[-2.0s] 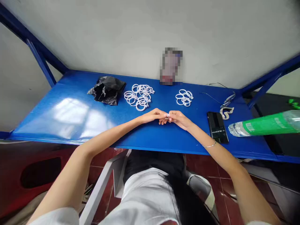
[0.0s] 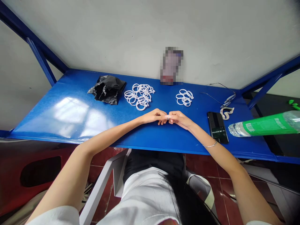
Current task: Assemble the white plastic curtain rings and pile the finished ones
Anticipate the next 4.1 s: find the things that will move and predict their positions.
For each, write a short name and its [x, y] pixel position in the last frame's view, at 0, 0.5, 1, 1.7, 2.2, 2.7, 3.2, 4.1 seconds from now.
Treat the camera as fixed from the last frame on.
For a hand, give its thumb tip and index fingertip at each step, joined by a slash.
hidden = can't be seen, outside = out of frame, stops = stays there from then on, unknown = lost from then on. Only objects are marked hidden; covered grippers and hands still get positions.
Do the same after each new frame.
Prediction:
left hand: [169, 117]/[167, 125] [170, 116]/[165, 125] [168, 115]/[161, 124] [169, 119]/[160, 126] [170, 120]/[163, 127] [171, 118]/[165, 125] [170, 116]/[165, 123] [171, 114]/[164, 122]

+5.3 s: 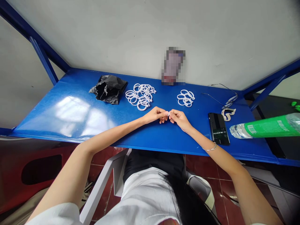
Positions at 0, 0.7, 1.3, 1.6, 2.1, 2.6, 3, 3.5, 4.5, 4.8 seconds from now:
white plastic curtain ring: [168, 114] [169, 114] [170, 112] [188, 100] [188, 100] hidden hidden hidden hidden hidden
white plastic curtain ring: hidden hidden hidden hidden [148, 96] [159, 101] [168, 111] [168, 110] [166, 99] [166, 99]
left hand: [170, 112]/[166, 120] [171, 113]/[167, 121] [170, 110]/[169, 113] [165, 111]/[167, 109] [150, 102]/[154, 99] [160, 106]/[165, 105] [169, 111]/[170, 110] [168, 107]/[168, 110] [162, 102]/[162, 101] [193, 169]/[197, 172]
right hand: [170, 113]/[171, 119] [170, 113]/[168, 120] [171, 111]/[169, 117] [186, 100]/[185, 101] [187, 100]/[186, 99] [172, 110]/[168, 107] [167, 112]/[167, 112] [170, 106]/[170, 111] [168, 91]/[171, 99] [168, 92]/[171, 99]

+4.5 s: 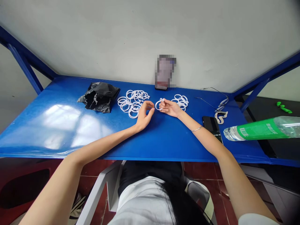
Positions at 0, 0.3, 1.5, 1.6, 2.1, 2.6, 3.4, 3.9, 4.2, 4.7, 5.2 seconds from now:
white plastic curtain ring: [160, 105] [160, 105] [158, 105] [158, 105] [159, 107] [160, 109] [160, 110] [160, 112] [160, 112] [159, 114] [159, 108]
left hand: [155, 109]/[156, 108] [190, 179]/[194, 181] [180, 118]/[187, 115] [162, 103]/[165, 100] [160, 104]/[158, 115] [159, 107]/[154, 117] [160, 109]/[154, 118] [160, 110]/[154, 118] [160, 111]/[156, 116] [160, 114]/[158, 116] [159, 107]/[158, 106]

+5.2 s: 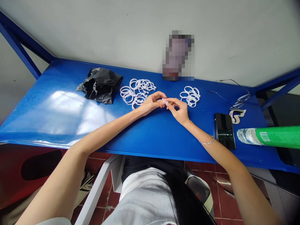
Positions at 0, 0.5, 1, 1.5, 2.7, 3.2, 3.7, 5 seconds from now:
left hand: [167, 101]/[165, 99] [168, 102]/[167, 101] [169, 105]/[166, 104] [170, 107]/[165, 107] [170, 105]/[166, 104] [169, 104]/[166, 102] [171, 105]/[168, 108] [169, 106]/[167, 113]
right hand: [166, 103]/[164, 101] [167, 103]/[168, 103] [168, 103]/[166, 103] [167, 106]/[166, 105] [169, 102]/[167, 101] [171, 102]/[169, 100] [170, 102]/[170, 106] [168, 105]/[169, 113]

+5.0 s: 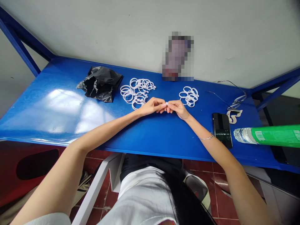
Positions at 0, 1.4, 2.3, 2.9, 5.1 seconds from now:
white plastic curtain ring: [167, 105] [166, 114] [166, 115] [165, 115] [166, 109]
left hand: [169, 105]/[166, 112] [167, 116]/[164, 118] [167, 117]/[165, 119] [166, 118]/[165, 119] [168, 110]/[166, 113]
right hand: [168, 104]/[168, 113] [166, 115]/[169, 120] [166, 117]/[168, 118] [166, 117]/[166, 119] unknown

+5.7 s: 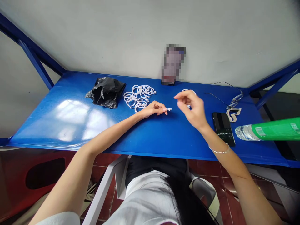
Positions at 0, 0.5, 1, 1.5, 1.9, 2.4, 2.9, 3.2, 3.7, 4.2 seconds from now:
white plastic curtain ring: [167, 110] [166, 107] [168, 107] [168, 105] [168, 105] [168, 103] [167, 105] stops
left hand: [168, 110]/[167, 115] [166, 105]/[165, 110] [167, 106]/[166, 109] [168, 105]/[167, 107] [168, 105]/[169, 104] [168, 107]/[168, 105] [168, 107]/[168, 107] stops

